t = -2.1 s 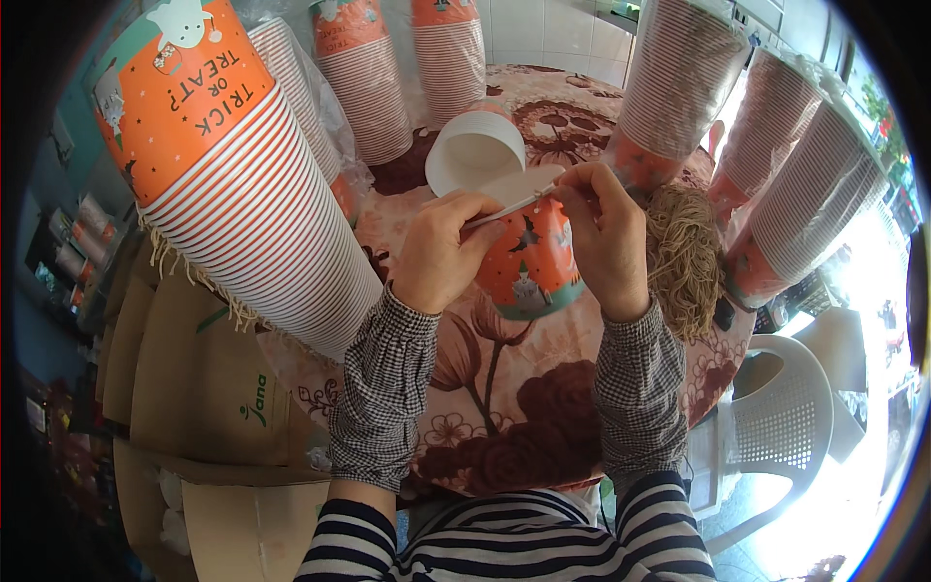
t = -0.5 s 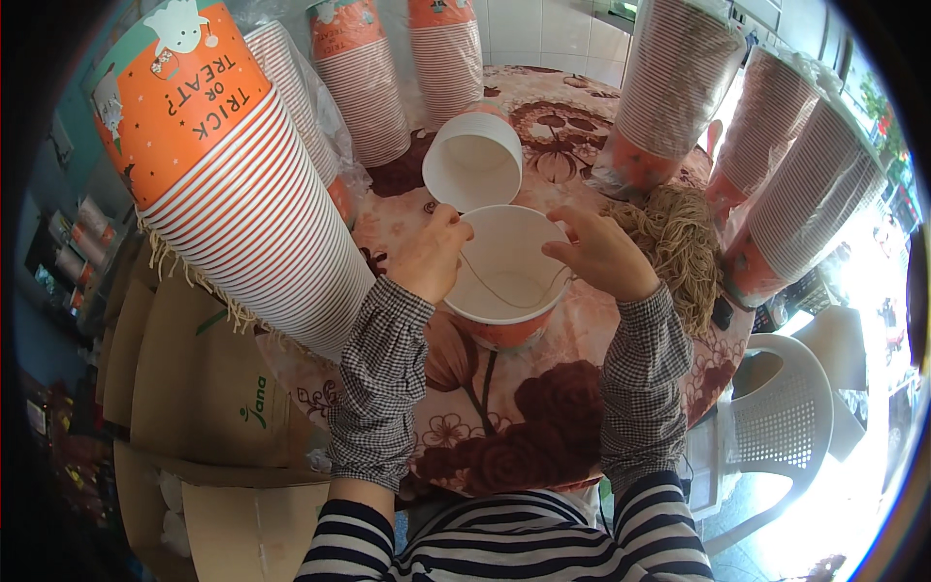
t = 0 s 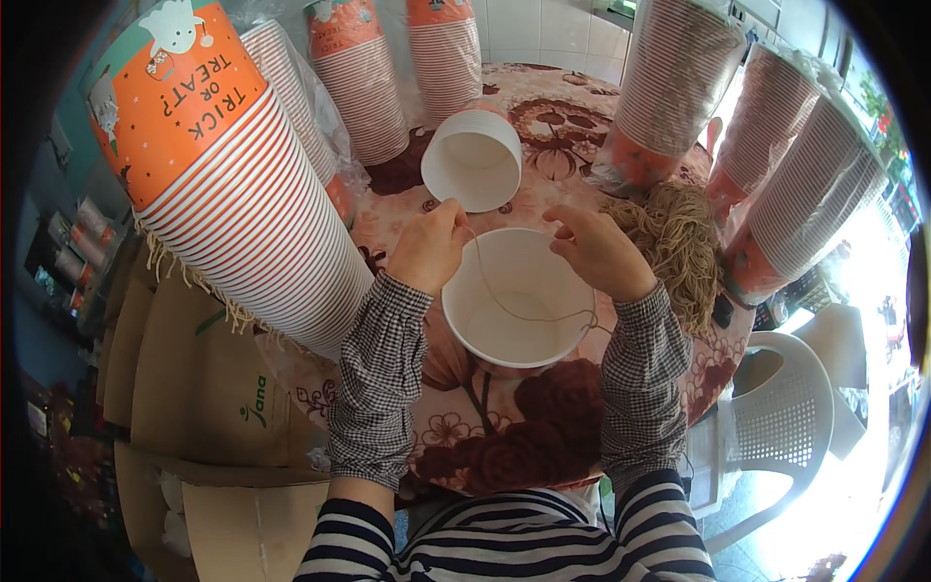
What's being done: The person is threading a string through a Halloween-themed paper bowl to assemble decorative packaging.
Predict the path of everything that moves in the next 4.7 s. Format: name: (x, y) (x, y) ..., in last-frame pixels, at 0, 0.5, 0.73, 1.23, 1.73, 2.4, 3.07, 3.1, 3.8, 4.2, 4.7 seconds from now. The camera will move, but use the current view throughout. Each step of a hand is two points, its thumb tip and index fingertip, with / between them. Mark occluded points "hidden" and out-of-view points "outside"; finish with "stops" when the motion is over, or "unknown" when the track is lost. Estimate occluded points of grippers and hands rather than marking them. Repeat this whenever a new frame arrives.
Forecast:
orange Halloween paper bowl: (518, 301) (518, 301) (518, 301) (518, 301) (518, 301) (518, 301) (518, 301) (518, 301) (520, 307) (481, 274) (480, 270)
piece of twine: (515, 314) (525, 279) (501, 267) (512, 263) (521, 225) (518, 220) (510, 224) (511, 223) (514, 230) (554, 266) (555, 249)
left hand: (463, 229)/(458, 224) (460, 244)/(452, 238) (467, 220)/(465, 220) (468, 204)/(471, 210) (481, 223)/(481, 220) (468, 217)/(473, 210) (494, 237)/(502, 227) (492, 235)/(503, 227) (483, 249)/(498, 233) (429, 235)/(433, 210) (392, 229)/(427, 213)
right hand: (559, 243)/(553, 213) (544, 234)/(541, 207) (524, 270)/(514, 230) (537, 266)/(516, 226) (561, 235)/(555, 217) (564, 228)/(568, 226) (523, 230)/(526, 223) (524, 226)/(527, 219) (543, 200)/(537, 207) (581, 189)/(561, 203) (556, 231)/(546, 229)

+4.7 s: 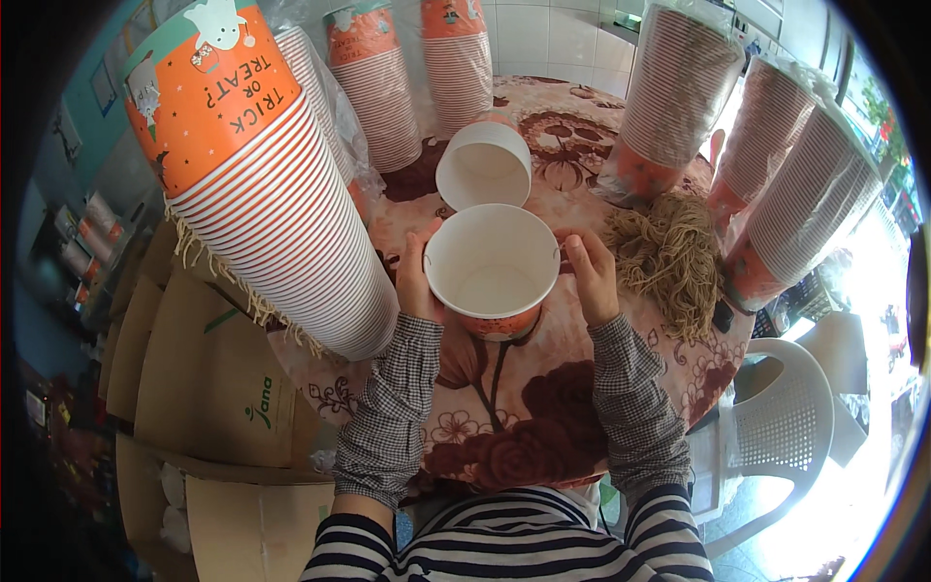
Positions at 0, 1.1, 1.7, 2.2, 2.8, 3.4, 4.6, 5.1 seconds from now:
orange Halloween paper bowl: (493, 271) (493, 274) (473, 268) (504, 228) (467, 167) (193, 8) (211, 74) (216, 81)
piece of twine: (561, 255) (551, 259) (527, 277) (506, 216) (450, 184) (125, 100) (155, 186) (160, 197)
left hand: (407, 233)/(440, 220) (417, 244)/(430, 237) (395, 252)/(405, 243) (433, 253)/(432, 240) (392, 178)/(385, 173) (112, 110)/(120, 98) (165, 31)/(161, 22) (162, 41)/(159, 33)
right hand: (563, 237)/(553, 236) (561, 247)/(550, 259) (538, 269)/(529, 278) (559, 251)/(557, 254) (537, 268)/(538, 260) (507, 298)/(507, 278) (497, 318)/(494, 295) (497, 320)/(492, 297)

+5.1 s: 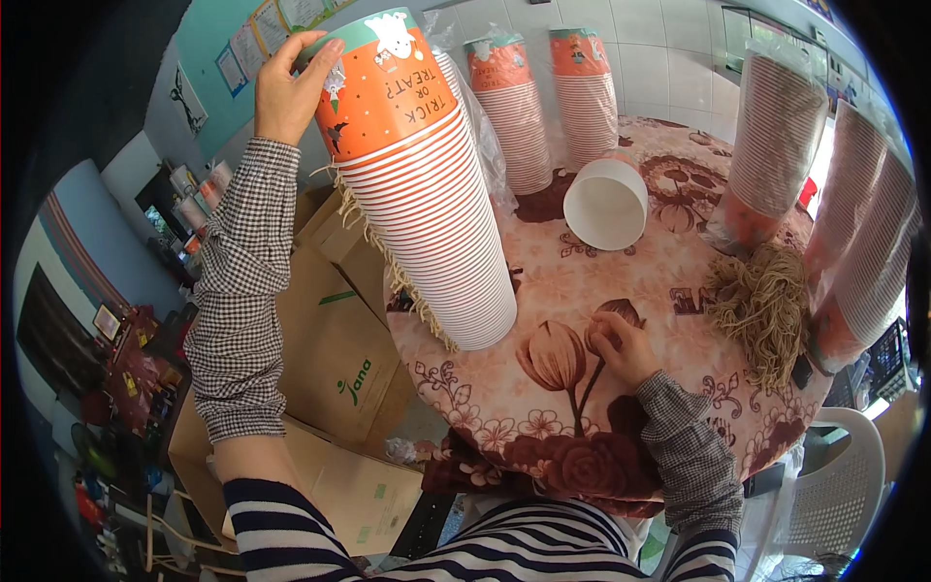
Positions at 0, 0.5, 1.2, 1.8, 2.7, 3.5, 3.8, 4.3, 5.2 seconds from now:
orange Halloween paper bowl: (605, 205) (605, 205) (605, 205) (607, 204) (616, 222) (616, 270) (614, 271) (588, 258) (591, 256)
piece of twine: hidden hidden hidden hidden hidden hidden hidden (762, 306) (630, 325)
left hand: (338, 44)/(330, 37) (344, 51)/(331, 41) (581, 299)/(581, 286) (597, 297)/(598, 292) (588, 283)/(579, 268) (583, 296)/(580, 279) (577, 296)/(573, 274) (559, 286)/(555, 273) (622, 325)/(630, 322)
right hand: (601, 336)/(600, 315) (600, 339)/(600, 318) (619, 303)/(621, 297) (637, 239)/(646, 242) (646, 259)/(651, 249) (787, 298)/(785, 291) (784, 300)/(785, 292) (765, 310)/(769, 301) (636, 336)/(633, 327)

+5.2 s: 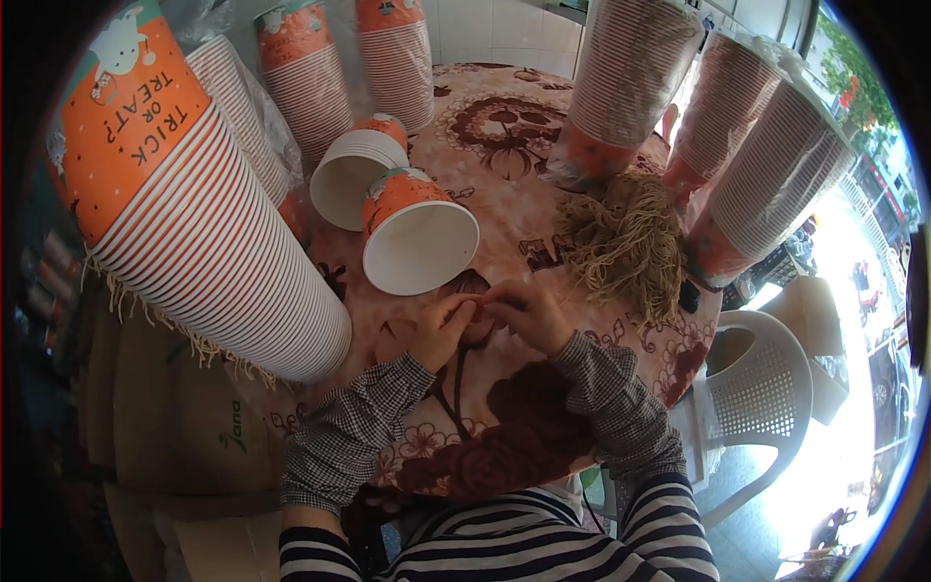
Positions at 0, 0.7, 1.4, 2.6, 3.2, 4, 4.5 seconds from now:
piece of twine: (482, 301) (513, 303) (541, 293) (543, 292) (545, 293) (562, 284) (489, 270)
left hand: (473, 305)/(481, 297) (478, 316)/(485, 311) (470, 304)/(470, 333) (471, 306)/(472, 322) (472, 312)/(469, 303) (469, 279)/(452, 261) (474, 286)/(460, 280)
right hand: (492, 314)/(486, 304) (548, 309)/(547, 300) (492, 320)/(495, 312) (486, 318)/(487, 312) (488, 316)/(489, 306) (507, 288)/(508, 286) (504, 263)/(501, 265)

